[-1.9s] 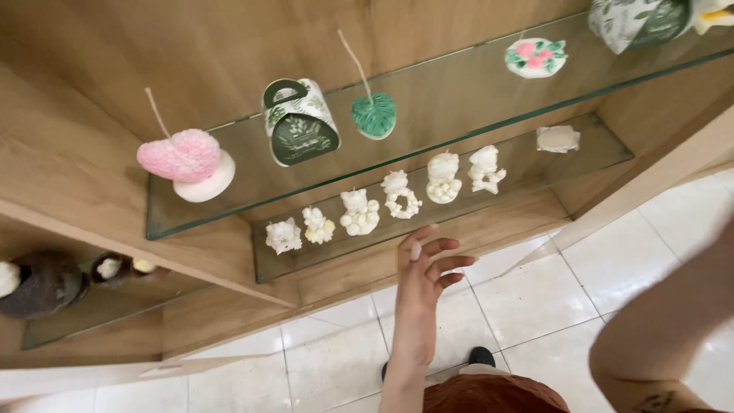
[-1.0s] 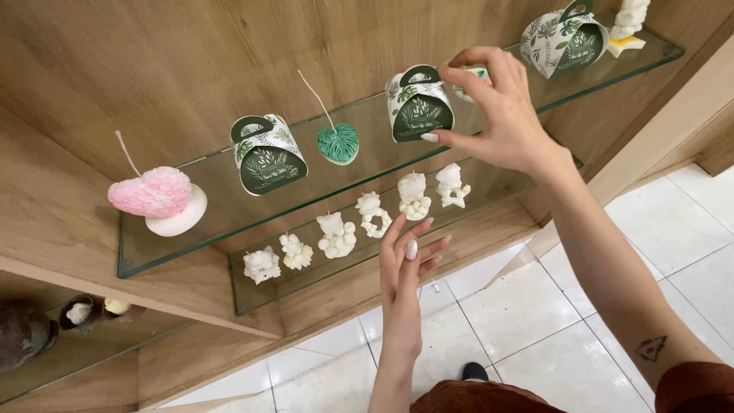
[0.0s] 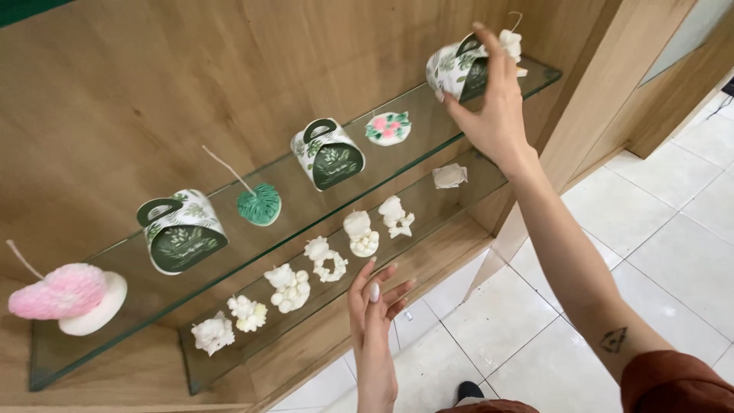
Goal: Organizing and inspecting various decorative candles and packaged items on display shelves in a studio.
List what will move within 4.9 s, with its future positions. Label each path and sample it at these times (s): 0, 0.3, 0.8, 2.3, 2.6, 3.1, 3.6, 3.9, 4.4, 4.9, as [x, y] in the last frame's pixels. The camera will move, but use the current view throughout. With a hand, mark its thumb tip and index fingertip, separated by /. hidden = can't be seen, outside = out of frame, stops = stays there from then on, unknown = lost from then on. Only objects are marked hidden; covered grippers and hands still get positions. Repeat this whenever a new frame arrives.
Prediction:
green and white leaf-print gift box: [461, 70] [485, 68] [433, 81] stops
green and white leaf-print gift box: hidden hidden outside [51, 27] [233, 262] [285, 283] [303, 256] [311, 259] [317, 267] [321, 251]
right hand: [451, 98]/[488, 33] [485, 91]/[552, 26] [440, 109]/[489, 41] unknown

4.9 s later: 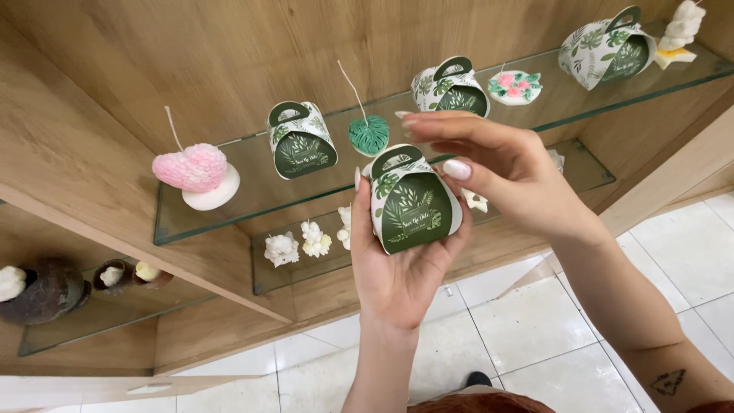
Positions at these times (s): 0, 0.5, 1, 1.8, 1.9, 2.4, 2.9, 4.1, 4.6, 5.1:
green and white leaf-print gift box: [413, 203] [398, 219] [430, 225] [415, 207] [415, 208] [415, 208] [417, 203] [413, 181] [412, 138] [371, 75]
left hand: [359, 183]/[401, 161] [455, 221]/[323, 201] [490, 232]/[384, 227] [445, 228]/[412, 185] [446, 227]/[415, 185] [450, 229]/[428, 191] [447, 230]/[429, 192] [454, 204]/[385, 156] [326, 118]/[383, 84] [271, 53]/[371, 15]
right hand: [447, 172]/[418, 128] [487, 182]/[449, 136] [466, 177]/[471, 170] [451, 181]/[458, 175] [449, 181]/[456, 175] [443, 179]/[453, 171] [440, 177]/[443, 165] [475, 148]/[478, 129] [432, 20]/outside outside

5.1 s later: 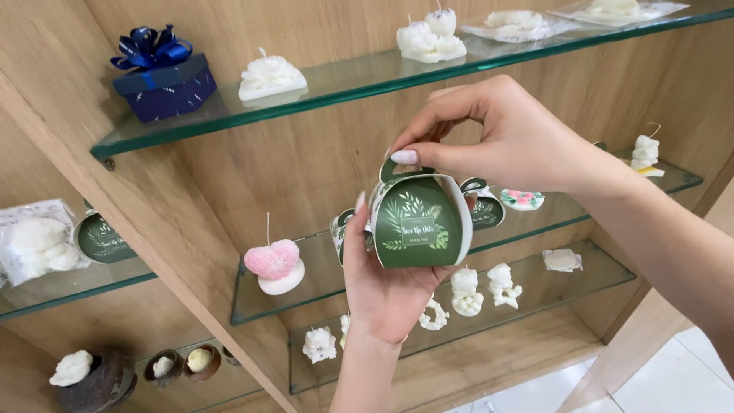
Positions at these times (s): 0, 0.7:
green and white leaf-print gift box: [419, 216] [366, 32]
left hand: [358, 204]/[415, 183] [354, 251]/[409, 233]
right hand: [414, 162]/[402, 154] outside

